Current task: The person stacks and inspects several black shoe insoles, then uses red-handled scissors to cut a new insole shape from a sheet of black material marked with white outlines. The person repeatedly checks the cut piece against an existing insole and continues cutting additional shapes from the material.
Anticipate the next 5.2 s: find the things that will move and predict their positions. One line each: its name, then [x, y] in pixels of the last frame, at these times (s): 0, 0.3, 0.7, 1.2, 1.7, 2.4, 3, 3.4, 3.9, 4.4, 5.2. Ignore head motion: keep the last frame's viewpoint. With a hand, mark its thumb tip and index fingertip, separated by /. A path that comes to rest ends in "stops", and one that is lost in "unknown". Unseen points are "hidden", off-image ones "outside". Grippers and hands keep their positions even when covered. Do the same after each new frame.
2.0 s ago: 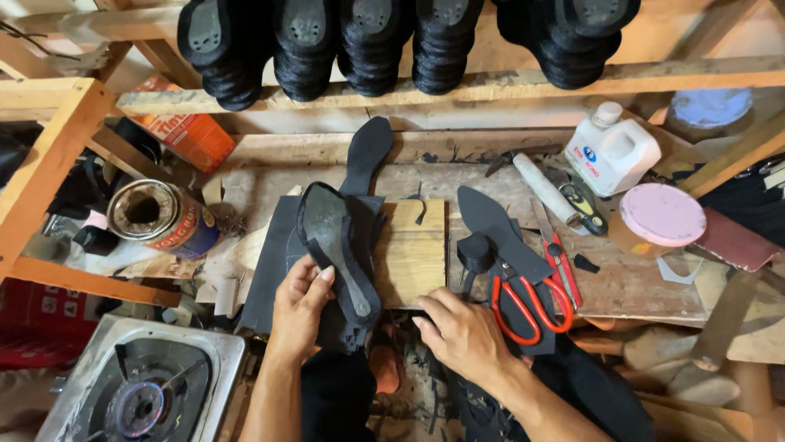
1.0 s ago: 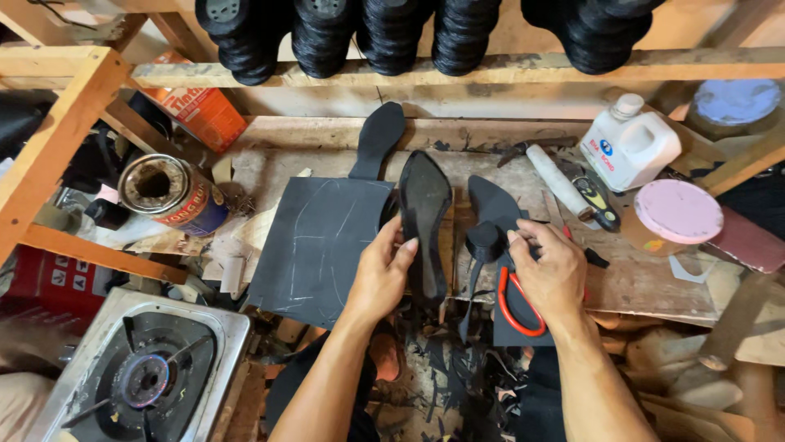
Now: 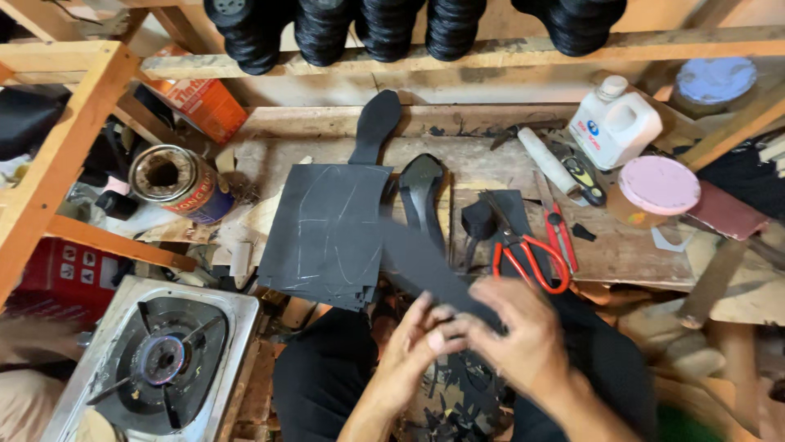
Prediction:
black cut insole: [438, 276] [395, 321] [387, 322] [379, 321] [378, 305] [384, 312] [383, 310] [382, 309] [378, 300] [417, 262] [492, 164]
red-handled scissors: [521, 249] [521, 254] [519, 254] [515, 252] [511, 351] [481, 354] [480, 350] [481, 354] [503, 330] [571, 227] [569, 232]
left hand: [445, 335]/[445, 308] [419, 340]/[432, 336] [424, 344]/[417, 311] [421, 331]/[407, 297] [427, 306]/[410, 276] [438, 311]/[420, 282] [438, 313]/[421, 283] [438, 312]/[421, 283] [434, 311]/[421, 284] [437, 301]/[434, 277] [343, 211]/[339, 203]
right hand: [469, 320]/[483, 292] [547, 269]/[557, 260] [555, 249]/[556, 245] [527, 284]/[538, 247] [493, 389]/[499, 376] [466, 393]/[470, 367] [465, 389]/[471, 374] [468, 390]/[473, 391] [487, 354]/[500, 361] [569, 254]/[597, 239] [525, 189]/[519, 173]

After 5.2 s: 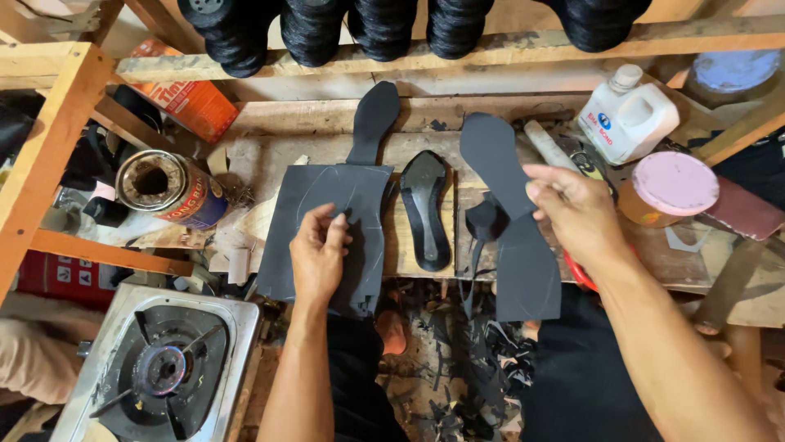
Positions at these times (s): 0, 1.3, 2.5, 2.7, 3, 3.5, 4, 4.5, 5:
black cut insole: [497, 162] [470, 157] stops
red-handled scissors: [577, 268] [577, 268] [577, 268] [577, 268] [577, 268] [577, 268] [577, 268] [579, 235] [552, 349]
black piece with white outline: [526, 266] [526, 266] [526, 257] [587, 284] [545, 383] [408, 347] [402, 332] [397, 291] [409, 268]
black heel block: [485, 221] [485, 221] [485, 221] [485, 221] [485, 221] [464, 232] [479, 248] [474, 243] [474, 243]
left hand: [342, 215]/[337, 205] [340, 223]/[341, 216] [339, 219]/[339, 212] [352, 218]/[345, 206] [482, 360]/[482, 307] [438, 379]/[438, 355] [431, 370]/[434, 351] [422, 343]/[411, 300] [428, 314]/[422, 270]
right hand: [532, 189]/[525, 171] [444, 241]/[448, 223] [540, 311]/[542, 285] [619, 304]/[626, 294] [593, 371]/[585, 346] [458, 240]/[455, 201] [468, 253]/[489, 238] [583, 258]/[597, 237] [539, 373]/[536, 351]

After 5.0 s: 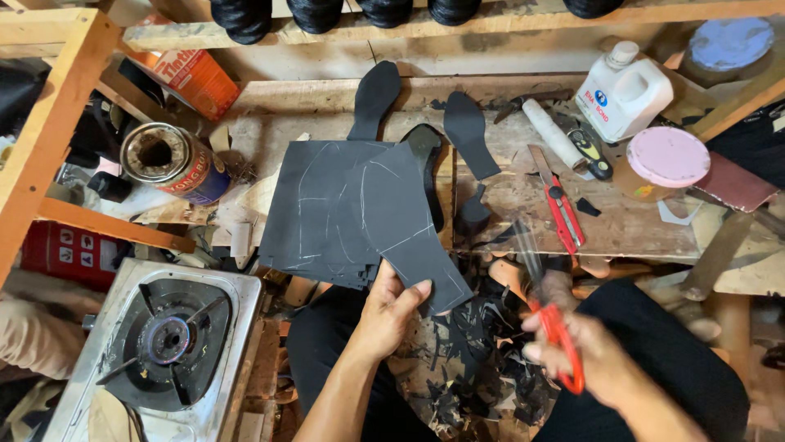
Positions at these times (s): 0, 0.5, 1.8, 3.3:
red-handled scissors: [546, 313] [509, 366] [514, 372] [517, 375]
black piece with white outline: [408, 231] [418, 235] [426, 246] [434, 253]
left hand: [426, 284]/[421, 243] [440, 291]/[429, 245] [450, 304]/[440, 258] [455, 310]/[446, 265]
right hand: [533, 343]/[531, 324] [500, 397]/[502, 380] [501, 398]/[506, 391] [504, 399]/[521, 403]

